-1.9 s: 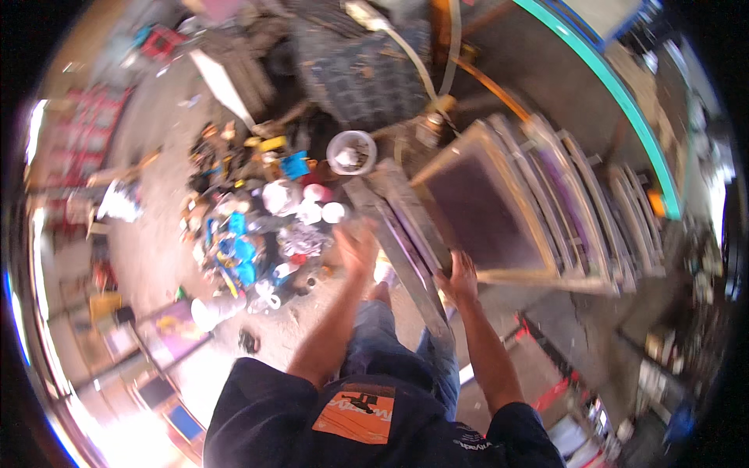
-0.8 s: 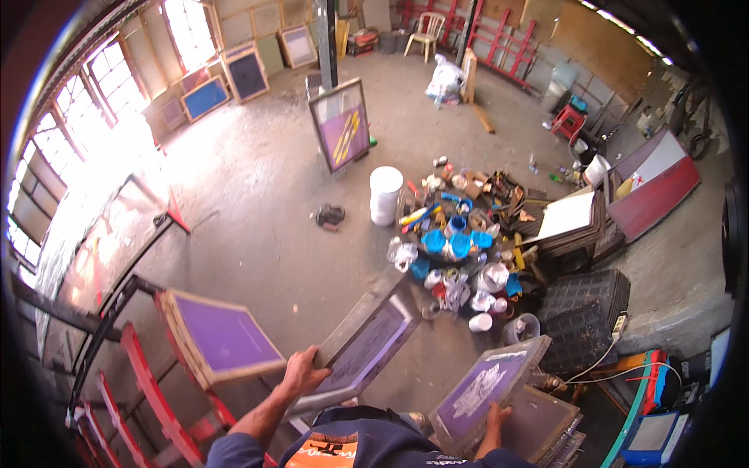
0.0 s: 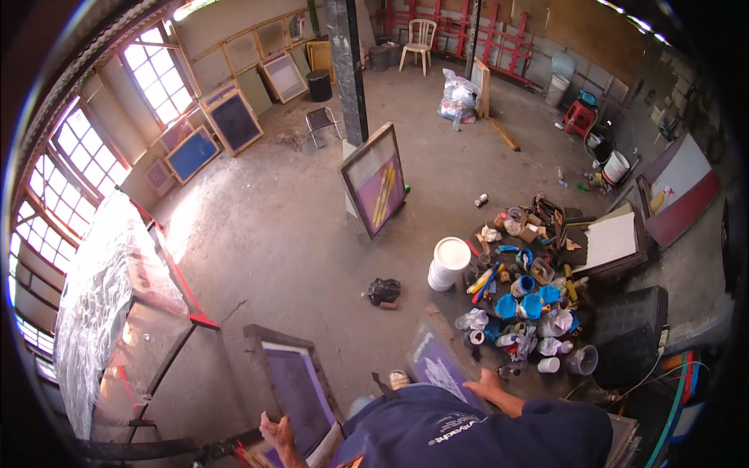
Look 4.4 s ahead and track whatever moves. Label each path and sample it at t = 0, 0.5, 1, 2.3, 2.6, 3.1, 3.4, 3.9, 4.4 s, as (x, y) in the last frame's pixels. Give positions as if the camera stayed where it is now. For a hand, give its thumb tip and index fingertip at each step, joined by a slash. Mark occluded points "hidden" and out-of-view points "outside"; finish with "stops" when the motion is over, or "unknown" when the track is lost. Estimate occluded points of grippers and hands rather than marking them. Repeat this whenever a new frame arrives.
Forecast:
purple printing screen with dark design: (296, 395) (228, 323) (219, 222) (344, 73) (359, 64) (374, 58) (380, 55) (399, 44) (427, 39)
purple printing screen with white design: (442, 374) (344, 259) (314, 189) (373, 109) (393, 99) (417, 85) (424, 74) (437, 54) (458, 50)
left hand: (284, 417)/(268, 414) (216, 334)/(208, 334) (205, 234)/(197, 231) (331, 71)/(332, 69) (346, 61)/(346, 61) (365, 57)/(362, 56) (370, 53)/(368, 52) (392, 41)/(390, 40) (421, 37)/(421, 36)
right hand: (464, 385)/(479, 372) (350, 278)/(368, 269) (317, 200)/(333, 199) (364, 112)/(372, 117) (386, 99)/(396, 104) (415, 84)/(422, 88) (422, 73)/(429, 77) (435, 54)/(440, 58) (457, 50)/(461, 52)

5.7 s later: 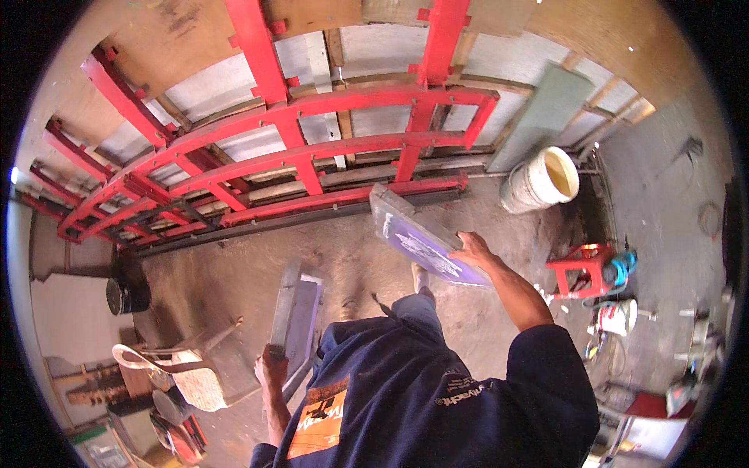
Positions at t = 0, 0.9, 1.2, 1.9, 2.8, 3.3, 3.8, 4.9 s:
purple printing screen with dark design: (300, 328) (370, 327) (361, 324) (368, 304) (377, 258) (372, 292) (397, 240) (400, 194)
purple printing screen with white design: (426, 243) (414, 179) (414, 176) (397, 178) (401, 175) (401, 175) (401, 175) hidden
left hand: (284, 358)/(275, 348) (362, 367)/(346, 369) (357, 367)/(341, 368) (366, 354)/(343, 355) (364, 292)/(348, 280) (372, 277)/(360, 280) (410, 417)/(410, 416) (530, 352)/(532, 352)
right hand: (450, 254)/(458, 238) (425, 175)/(417, 161) (419, 168)/(413, 155) (406, 163)/(398, 151) (422, 247)/(421, 248) (339, 276)/(356, 260) (394, 234)/(393, 211) (404, 193)/(396, 191)

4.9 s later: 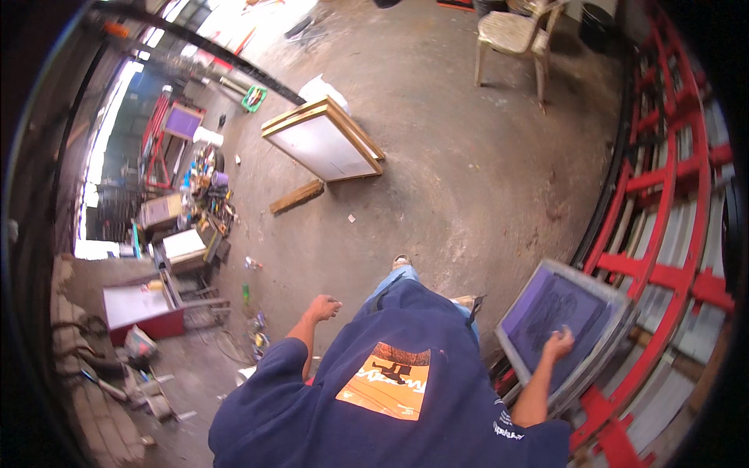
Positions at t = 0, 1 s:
left hand: (340, 304)/(337, 305) (367, 138)/(366, 145)
right hand: (557, 332)/(564, 327) (522, 159)/(523, 162)

